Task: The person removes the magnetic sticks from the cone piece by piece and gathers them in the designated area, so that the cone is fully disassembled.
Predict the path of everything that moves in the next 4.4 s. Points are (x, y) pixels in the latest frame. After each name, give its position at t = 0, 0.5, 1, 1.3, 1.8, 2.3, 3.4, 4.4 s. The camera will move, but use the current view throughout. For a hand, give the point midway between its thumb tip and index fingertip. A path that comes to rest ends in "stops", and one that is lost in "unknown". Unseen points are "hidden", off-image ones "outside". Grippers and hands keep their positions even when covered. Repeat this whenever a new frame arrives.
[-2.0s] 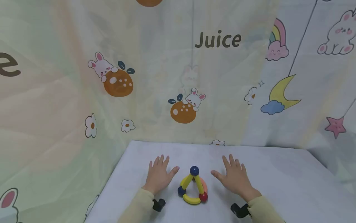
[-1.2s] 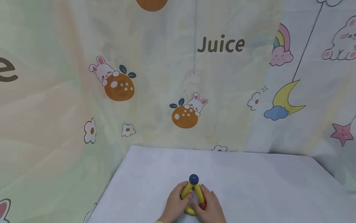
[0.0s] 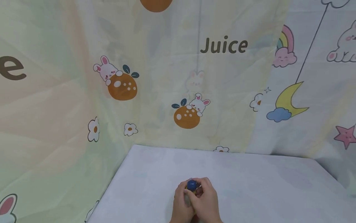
blue magnetic ball: (192, 185) (194, 184) (212, 181) (216, 176) stops
blue magnetic ball: hidden hidden hidden hidden hidden (184, 195) (172, 185) (176, 184)
red magnetic ball: hidden hidden (184, 212) (184, 211) (185, 214) (186, 218) hidden (168, 205)
straight pink magnetic stick: hidden hidden (184, 186) (184, 185) (186, 186) (188, 187) (210, 199) (209, 201)
straight yellow magnetic stick: (184, 188) (184, 189) (174, 184) (173, 183) (173, 181) (177, 180) (165, 178) (168, 174)
straight yellow magnetic stick: (191, 194) (187, 194) (175, 194) (176, 197) (177, 200) (180, 200) (168, 187) (169, 189)
curved pink magnetic stick: hidden hidden (194, 204) (195, 204) (197, 208) (197, 218) (192, 205) hidden
left hand: (198, 190) (194, 189) (182, 182) (176, 181) (180, 181) (183, 181) (190, 187) (199, 198)
right hand: (189, 187) (191, 183) (213, 181) (217, 178) (217, 176) (193, 185) (215, 202) (212, 204)

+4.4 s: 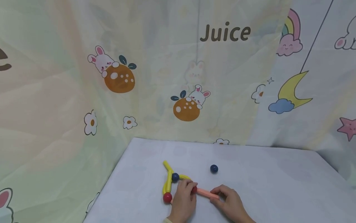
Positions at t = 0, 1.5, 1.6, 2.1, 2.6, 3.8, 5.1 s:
blue magnetic ball: (175, 177) (176, 177) (176, 177) (176, 177) (178, 176) (185, 176) (185, 185)
red magnetic ball: (167, 198) (166, 196) (166, 196) (166, 196) (168, 195) (165, 173) (178, 167)
red magnetic ball: (194, 190) (191, 195) (191, 195) (191, 194) (192, 194) hidden (163, 182)
straight pink magnetic stick: (208, 194) (232, 180) (237, 178) (238, 169) stops
straight yellow magnetic stick: (167, 167) (170, 165) (170, 165) (170, 165) (171, 165) (196, 169) (200, 190)
straight yellow magnetic stick: (169, 182) (170, 180) (170, 180) (170, 180) (172, 180) (179, 171) (185, 175)
curved pink magnetic stick: hidden hidden hidden hidden hidden (163, 182) (169, 171)
curved yellow magnetic stick: (185, 178) (182, 179) (182, 179) (183, 179) (184, 178) (185, 186) hidden
left hand: (198, 191) (197, 194) (197, 194) (198, 195) (200, 193) (182, 189) (187, 186)
right hand: (211, 197) (239, 182) (243, 179) (244, 170) (243, 172) (207, 191) (206, 192)

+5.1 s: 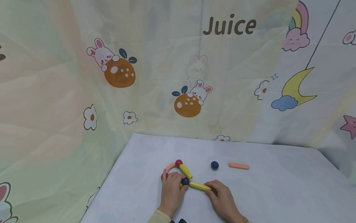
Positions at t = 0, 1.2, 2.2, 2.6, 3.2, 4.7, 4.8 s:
blue magnetic ball: (185, 181) (182, 180) (191, 185) (192, 187) (185, 185) (163, 180) (162, 180)
red magnetic ball: (179, 164) (176, 162) (188, 166) (192, 168) (196, 173) (186, 181) (184, 180)
red magnetic ball: (163, 178) (162, 176) (171, 177) (175, 177) (177, 167) (175, 164) (173, 163)
straight yellow magnetic stick: (200, 186) (240, 174) stops
straight yellow magnetic stick: (186, 172) (183, 170) (193, 176) (197, 176) (209, 178) (203, 186) (207, 183)
curved pink magnetic stick: (169, 167) (167, 166) (178, 168) (182, 168) (187, 167) (183, 170) (182, 169)
curved yellow magnetic stick: hidden hidden hidden hidden (173, 174) (166, 169) (164, 169)
left hand: (188, 183) (186, 180) (196, 185) (199, 188) (190, 186) (189, 181) (188, 180)
right hand: (206, 189) (248, 175) (208, 186) (199, 182) (217, 180) (211, 188) (215, 186)

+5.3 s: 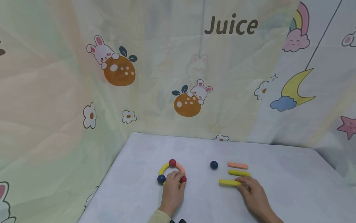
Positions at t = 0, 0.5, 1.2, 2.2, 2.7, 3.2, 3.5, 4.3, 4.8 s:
blue magnetic ball: (161, 179) (161, 179) (161, 179) (171, 176) (176, 174) (177, 174) (177, 172) (162, 177) (151, 181)
red magnetic ball: (184, 180) (184, 180) (184, 180) (191, 187) (195, 187) (199, 187) (206, 186) (203, 187) (197, 188)
red magnetic ball: (172, 164) (172, 164) (172, 164) (187, 167) (194, 167) (195, 167) (196, 167) (184, 176) hidden
straight yellow magnetic stick: (230, 183) (240, 182) stops
curved pink magnetic stick: (181, 168) (181, 168) (181, 168) (194, 176) (199, 176) (202, 175) (203, 173) (194, 177) (186, 182)
curved yellow magnetic stick: hidden hidden hidden hidden (190, 189) (183, 190) (175, 187) (153, 182) (140, 190)
curved yellow magnetic stick: (164, 168) (164, 168) (164, 168) (177, 168) (184, 167) (185, 167) (186, 167) (179, 172) (158, 178)
left hand: (187, 179) (187, 179) (187, 179) (187, 185) (190, 189) (191, 190) (186, 183) (180, 174) (184, 181)
right hand: (238, 184) (249, 184) (250, 184) (219, 191) (197, 189) (198, 189) (205, 186) (200, 188) (196, 186)

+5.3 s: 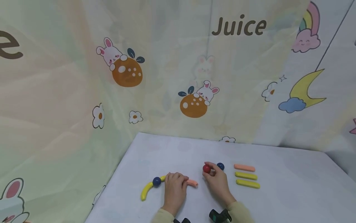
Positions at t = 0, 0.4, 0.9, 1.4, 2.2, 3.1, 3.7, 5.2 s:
blue magnetic ball: (157, 181) (157, 181) (157, 181) (157, 181) (168, 180) (167, 181) (174, 181) hidden
red magnetic ball: hidden hidden hidden hidden (191, 182) (190, 181) (196, 184) (205, 181)
curved pink magnetic stick: (191, 183) (192, 182) (192, 182) (192, 182) (201, 181) (228, 190) (224, 190) (234, 193)
curved yellow magnetic stick: (146, 190) (146, 190) (146, 190) (146, 190) (157, 188) (157, 189) (162, 188) (162, 192)
curved yellow magnetic stick: (163, 178) (163, 178) (163, 179) (163, 179) hidden hidden (180, 178) (189, 182)
left hand: (189, 182) (190, 182) (190, 182) (190, 182) (194, 181) (192, 180) (198, 183) (186, 182)
right hand: (205, 170) (205, 164) (204, 164) (207, 169) (206, 184) (234, 194) (225, 190) (204, 182)

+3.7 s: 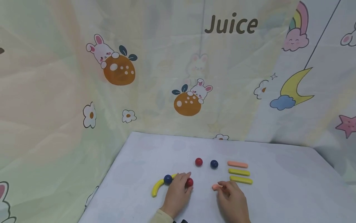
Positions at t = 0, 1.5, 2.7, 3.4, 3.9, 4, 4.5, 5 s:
blue magnetic ball: (168, 180) hidden hidden hidden (188, 182) (189, 182) (186, 181) (185, 180)
red magnetic ball: (190, 182) (198, 179) (201, 169) (207, 174) stops
curved pink magnetic stick: (217, 186) (227, 190) stops
curved yellow magnetic stick: (157, 187) (156, 191) (156, 192) (162, 190) (182, 183) (183, 183) (180, 181) (179, 181)
curved yellow magnetic stick: (175, 177) (184, 180) (184, 180) (191, 185) (200, 183) (201, 183) (202, 185) (217, 196)
left hand: (192, 181) (181, 180) (181, 180) (189, 184) (191, 184) (190, 184) (187, 182) (187, 181)
right hand: (219, 187) (198, 180) (202, 169) (193, 190) (204, 187) (204, 187) (206, 188) (222, 197)

